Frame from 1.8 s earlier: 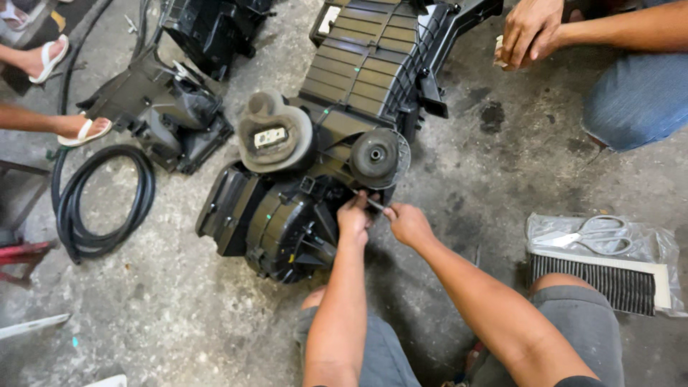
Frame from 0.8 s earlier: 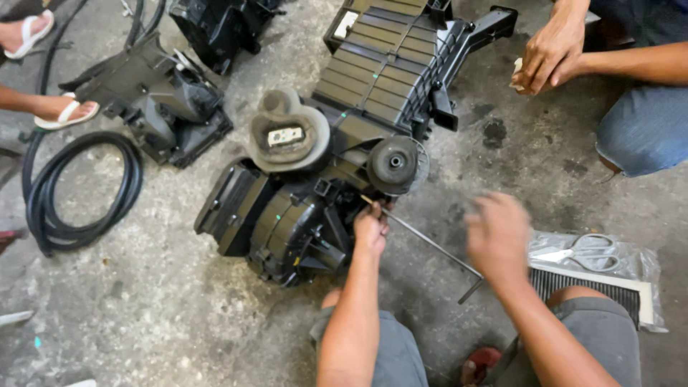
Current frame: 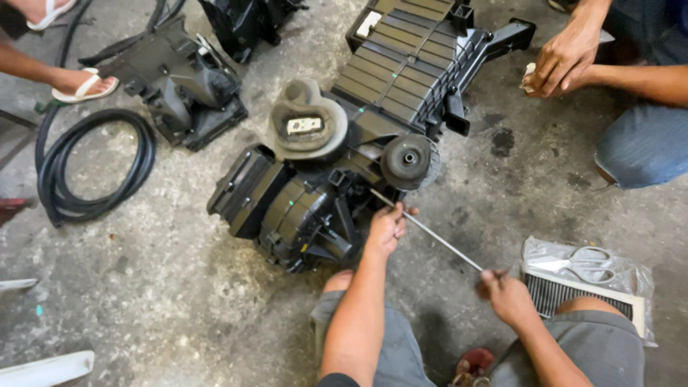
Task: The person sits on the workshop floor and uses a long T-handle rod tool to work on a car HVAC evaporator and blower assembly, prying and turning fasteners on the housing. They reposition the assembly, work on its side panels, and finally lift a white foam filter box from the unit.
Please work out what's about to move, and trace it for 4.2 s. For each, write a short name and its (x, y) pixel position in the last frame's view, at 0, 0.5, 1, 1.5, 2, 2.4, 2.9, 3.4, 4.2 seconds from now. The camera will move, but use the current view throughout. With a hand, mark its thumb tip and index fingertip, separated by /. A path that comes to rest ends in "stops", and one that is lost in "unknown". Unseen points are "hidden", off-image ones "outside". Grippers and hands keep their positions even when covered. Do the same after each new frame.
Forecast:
long metal T-handle wrench: (434, 234) (440, 239) (441, 242) (452, 243) (438, 242) (433, 251) (437, 248) (438, 247) (427, 244)
left hand: (399, 200)/(405, 208) (393, 194)/(404, 207) (381, 186)/(393, 197) (361, 212)/(357, 200) (345, 199)/(345, 197) (344, 192)/(344, 189) (352, 191)/(348, 181) (355, 193)/(354, 187) (348, 193)/(346, 192)
right hand: (484, 278)/(489, 274) (483, 280)/(487, 270) (478, 279)/(473, 273) (515, 292)/(501, 290) (503, 288)/(489, 286) (503, 294)/(491, 293) (505, 292)/(494, 291) (505, 291)/(494, 291) (493, 287)/(482, 286)

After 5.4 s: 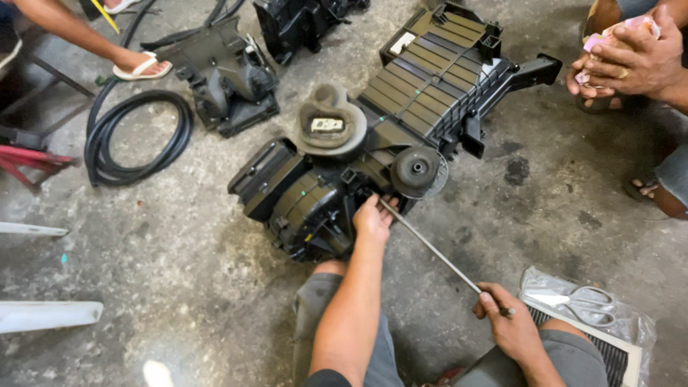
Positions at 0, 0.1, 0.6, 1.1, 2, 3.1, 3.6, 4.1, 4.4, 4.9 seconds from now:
long metal T-handle wrench: (439, 254) (437, 251) (432, 247) (431, 247) (436, 246) (445, 244) stops
left hand: (375, 190)/(381, 191) (374, 189)/(381, 189) (370, 188)/(378, 187) (368, 187)/(376, 187) (427, 229)/(435, 230) (428, 223)/(436, 227) (425, 226)/(432, 227) (437, 217)/(431, 226) (426, 212)/(431, 215) (422, 217)/(425, 218)
right hand: (483, 295)/(476, 289) (480, 293)/(474, 287) (476, 289)/(471, 282) (473, 287)/(472, 277) (482, 277)/(472, 279) (509, 295)/(499, 307) (514, 291)/(506, 296) (454, 284)/(466, 258) (441, 246)/(455, 235) (432, 244)/(453, 236)

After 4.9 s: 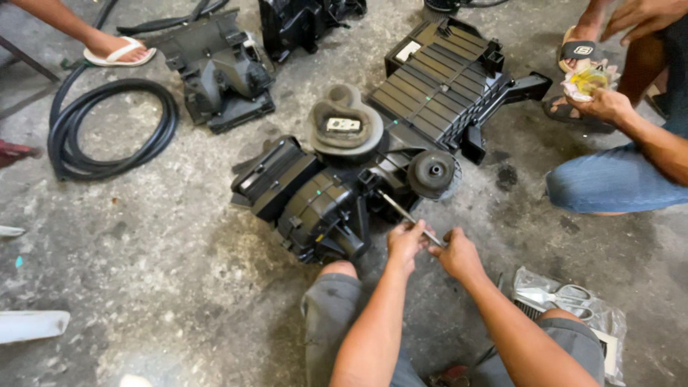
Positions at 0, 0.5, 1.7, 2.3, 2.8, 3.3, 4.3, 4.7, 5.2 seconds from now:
long metal T-handle wrench: (441, 245) (440, 241) (443, 247) (442, 247) (440, 250) (450, 241) (438, 250) (500, 254) (324, 224)
left hand: (421, 219)/(424, 221) (422, 214)/(426, 213) (418, 210)/(420, 211) (413, 213)/(416, 215) (412, 212)/(414, 216) (413, 205)/(418, 211) (383, 185)/(390, 193) (422, 207)/(425, 210) (291, 179)/(315, 177)
right hand: (429, 246)/(448, 238) (432, 236)/(442, 237) (508, 300)/(499, 266) (504, 295)/(508, 279) (492, 300)/(507, 286) (501, 306)/(517, 274) (471, 288)/(470, 280) (569, 286)/(563, 275) (424, 328)/(412, 296)

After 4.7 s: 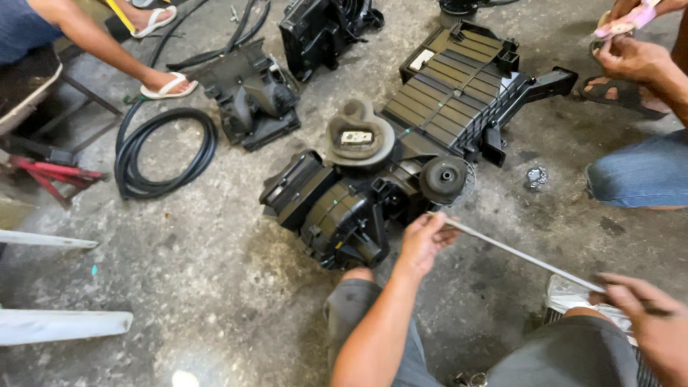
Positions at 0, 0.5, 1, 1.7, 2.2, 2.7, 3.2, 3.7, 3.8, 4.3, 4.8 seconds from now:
long metal T-handle wrench: (527, 258) (331, 232) hidden hidden hidden hidden hidden hidden hidden hidden hidden
black HVAC evaporator and blower assembly: (405, 151) (405, 151) (404, 148) (404, 155) (406, 160) (400, 161) (433, 169) (438, 185) (438, 189) (461, 202) (493, 216)
left hand: (440, 212)/(444, 214) (300, 192)/(321, 189) (275, 282)/(268, 275) (285, 272)/(275, 273) (290, 172)/(275, 168) (302, 167)/(281, 173) (330, 170)/(304, 174) (351, 206)/(323, 213) (354, 222)/(330, 221) (432, 284)/(411, 268) (517, 363)/(498, 324)
right hand: (609, 292)/(602, 280) (442, 333)/(431, 301) (434, 196)/(446, 166) (432, 178)/(458, 154) (429, 183)/(460, 156) (427, 184)/(450, 165) (472, 211)/(493, 193) (495, 225)/(521, 212) (502, 227)/(529, 216) (537, 243)/(564, 248) (563, 265)/(567, 266)

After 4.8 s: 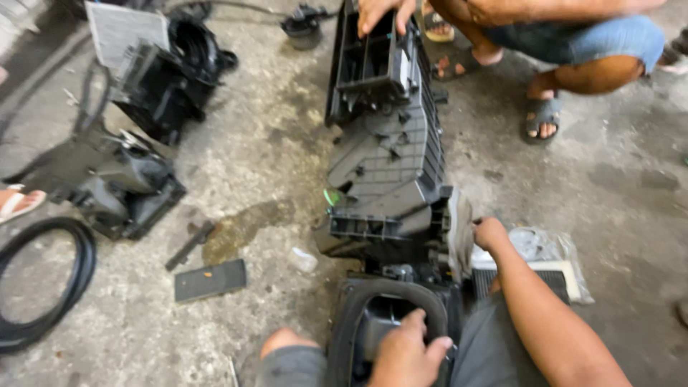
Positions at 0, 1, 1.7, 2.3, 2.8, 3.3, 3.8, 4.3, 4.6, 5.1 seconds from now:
black HVAC evaporator and blower assembly: (389, 204) (387, 196) (391, 147) (391, 138) (401, 137) (396, 126) stops
dirty dark pleated cabin filter: (527, 285) (527, 285) (527, 285) (527, 285) (527, 285) (527, 285) (521, 298) (520, 341) (527, 354) (527, 354)
white filter in clear plastic bag: (537, 266) (537, 266) (537, 266) (537, 266) (537, 266) (537, 266) (537, 266) (537, 266) (539, 288) (532, 291)
left hand: (444, 338)/(420, 308) (387, 323)/(367, 298) (461, 219)/(427, 208) (386, 245)/(371, 233) (344, 264)/(338, 255) (370, 269)/(364, 258) (355, 295)/(350, 288) (352, 300)/(348, 295) (347, 299)/(343, 292) (329, 297)/(327, 290)
right hand: (464, 220)/(468, 219) (440, 210)/(448, 191) (440, 125)/(473, 85) (431, 232)/(454, 199) (477, 209)/(487, 168) (574, 250)/(604, 230) (551, 302)/(588, 309) (545, 336)/(550, 342) (547, 293)/(590, 295) (528, 296)/(533, 301)

